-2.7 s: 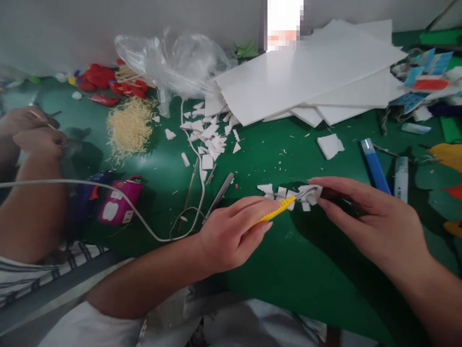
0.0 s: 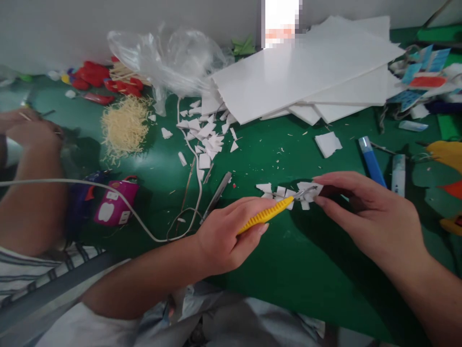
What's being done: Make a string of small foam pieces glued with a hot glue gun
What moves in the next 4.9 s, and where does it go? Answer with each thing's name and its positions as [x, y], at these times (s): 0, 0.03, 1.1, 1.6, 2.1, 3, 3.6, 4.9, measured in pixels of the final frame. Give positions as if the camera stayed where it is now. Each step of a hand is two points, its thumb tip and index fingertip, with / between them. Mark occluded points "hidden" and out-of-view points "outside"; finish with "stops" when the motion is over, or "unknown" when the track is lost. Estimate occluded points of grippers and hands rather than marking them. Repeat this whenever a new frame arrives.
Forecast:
yellow utility knife: [270, 213] [270, 213] [269, 215] [267, 212] [268, 212] [270, 213] [265, 207] [259, 205]
white and teal foam triangle: [310, 191] [310, 191] [312, 197] [315, 204] [316, 203] [321, 207] [319, 199] [302, 211]
left hand: [260, 223]/[281, 208] [260, 223]/[282, 208] [260, 222]/[280, 209] [260, 220]/[275, 206] [258, 220]/[273, 203] [260, 221]/[277, 206] [257, 213]/[269, 198] [248, 212]/[270, 201]
right hand: [317, 193]/[310, 184] [316, 193]/[310, 185] [321, 193]/[314, 191] [319, 194]/[313, 187] [320, 194]/[317, 186] [319, 197]/[315, 187] [320, 206]/[311, 186] [315, 196]/[310, 189]

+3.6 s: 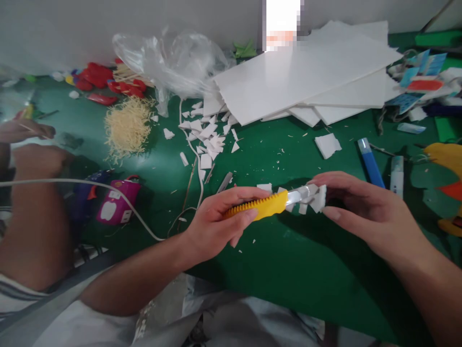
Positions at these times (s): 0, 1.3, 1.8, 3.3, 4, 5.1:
yellow utility knife: [266, 206] [259, 204] [221, 179] [189, 225] [229, 220] [226, 250]
white and teal foam triangle: [318, 199] [302, 210] [311, 224] [319, 217] stops
long thin twine: [182, 216] [182, 216] [182, 216] [194, 238] [240, 268] [231, 249]
left hand: [257, 212]/[269, 197] [248, 211]/[270, 200] [215, 184]/[227, 166] [204, 234]/[197, 228] [250, 241]/[233, 235] [220, 250]/[221, 234]
right hand: [319, 205]/[311, 186] [315, 196]/[309, 189] [306, 214]/[308, 213] [229, 230]/[222, 240] [307, 206]/[310, 217] [273, 231]/[277, 235]

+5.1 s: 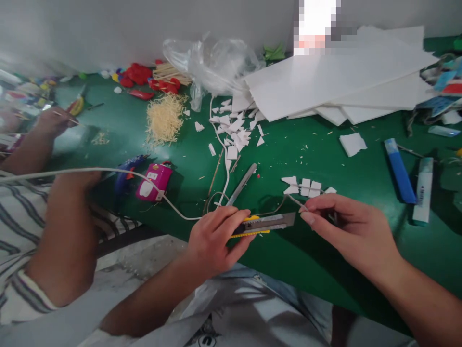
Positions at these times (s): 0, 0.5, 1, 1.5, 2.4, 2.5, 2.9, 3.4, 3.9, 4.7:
yellow utility knife: [253, 227] [258, 216] [259, 215] [265, 220] [257, 207] [254, 206] [251, 204] [251, 207] [247, 195] [277, 209]
long thin twine: [279, 206] [287, 204] [287, 204] [283, 228] [272, 222] [272, 223] [271, 225] [281, 231] [294, 222] [305, 220]
left hand: [248, 227]/[249, 213] [251, 217]/[251, 203] [250, 216]/[252, 203] [251, 218]/[254, 205] [245, 208]/[248, 197] [242, 207]/[246, 196] [243, 206]/[244, 195] [250, 211]/[252, 194] [247, 198]/[246, 182] [268, 213]/[270, 198]
right hand: [300, 210]/[302, 215] [292, 219]/[298, 227] [301, 219]/[297, 190] [285, 238]/[274, 206] [284, 218]/[280, 230] [283, 216]/[279, 230] [284, 214]/[284, 234] [295, 209]/[315, 240] [330, 199]/[355, 237] [318, 209]/[338, 242]

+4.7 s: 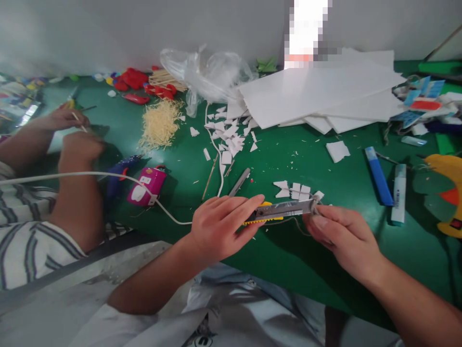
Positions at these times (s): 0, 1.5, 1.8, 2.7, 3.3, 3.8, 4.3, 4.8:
yellow utility knife: [269, 212] [264, 210] [265, 212] [259, 201] [264, 203] [265, 204] [259, 200] [259, 201]
long thin twine: [290, 220] [284, 229] [283, 227] [282, 225] [284, 226] [284, 225] [280, 225] [278, 215]
left hand: [260, 216]/[262, 201] [258, 211]/[265, 194] [255, 216]/[269, 197] [270, 207]/[266, 184] [275, 210]/[272, 187] [276, 210]/[272, 189] [270, 203]/[267, 184] [271, 205]/[267, 186]
right hand: [305, 211]/[324, 242] [296, 226]/[323, 240] [289, 228]/[319, 244] [335, 210]/[333, 189] [292, 209]/[293, 207] [293, 209]/[295, 206] [297, 218]/[296, 221] [295, 218]/[311, 221]

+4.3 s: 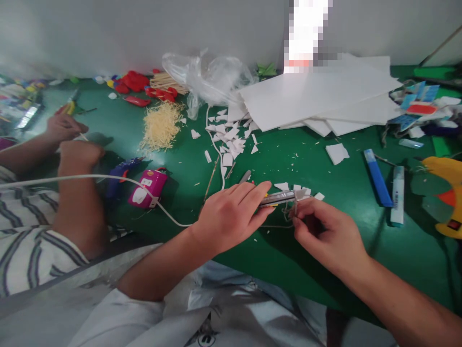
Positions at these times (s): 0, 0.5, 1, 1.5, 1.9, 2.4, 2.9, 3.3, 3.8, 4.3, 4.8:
yellow utility knife: [263, 202] [263, 203] [274, 219] [268, 212] [269, 211] [272, 212] [242, 181] [241, 165] stops
long thin twine: [282, 227] [280, 217] [290, 207] [301, 236] [297, 236] [300, 240] [276, 221] [273, 221] [296, 219] [264, 211] [235, 203]
short piece of twine: hidden hidden hidden hidden hidden hidden [309, 235] [299, 238] [319, 243] [328, 232] [317, 206]
left hand: [272, 205]/[268, 186] [273, 207]/[269, 189] [279, 223]/[279, 203] [276, 217]/[272, 197] [273, 215]/[272, 202] [280, 216]/[281, 193] [260, 183]/[257, 165] [255, 168]/[257, 152] [290, 221]/[290, 225] unknown
right hand: [298, 219]/[297, 223] [297, 219]/[313, 223] [298, 218]/[291, 192] [290, 213]/[287, 216] [291, 211]/[293, 231] [294, 212]/[300, 236] [305, 198]/[302, 215] [313, 204]/[304, 214] [332, 205]/[321, 215] [356, 201]/[339, 209] [318, 200]/[313, 203]

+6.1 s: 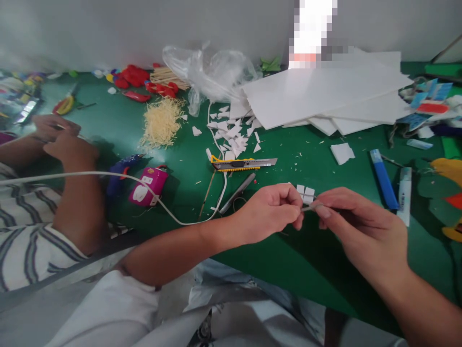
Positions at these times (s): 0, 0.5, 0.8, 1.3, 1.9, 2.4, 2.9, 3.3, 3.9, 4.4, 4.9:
white and teal foam triangle: [334, 215] [334, 215] [334, 215] [317, 198] [315, 193] [320, 202] [318, 202] [321, 200] [328, 200] [321, 198] [323, 203]
string of small white foam pieces: [305, 193] [305, 193] [305, 193] [299, 190] [297, 183] stops
short piece of twine: [308, 208] [314, 201] [305, 192] [296, 183] [306, 202] [309, 201] [312, 203] [315, 205] hidden hidden hidden
left hand: [303, 218]/[295, 213] [313, 201]/[308, 210] [299, 189]/[303, 194] [294, 182]/[295, 191] [302, 204]/[303, 211] [306, 204]/[309, 212] [310, 207]/[311, 218] [313, 209]/[312, 219] [318, 204]/[312, 207] [318, 206]/[309, 209] [321, 211]/[312, 214]
right hand: [314, 205]/[316, 211] [318, 199]/[318, 203] [325, 207]/[345, 197] [310, 205]/[316, 198] [316, 190]/[307, 192] [324, 194]/[322, 180] [319, 206]/[306, 204] [322, 205]/[308, 203] [327, 200]/[330, 186] [322, 204]/[308, 201] [322, 207]/[312, 200]

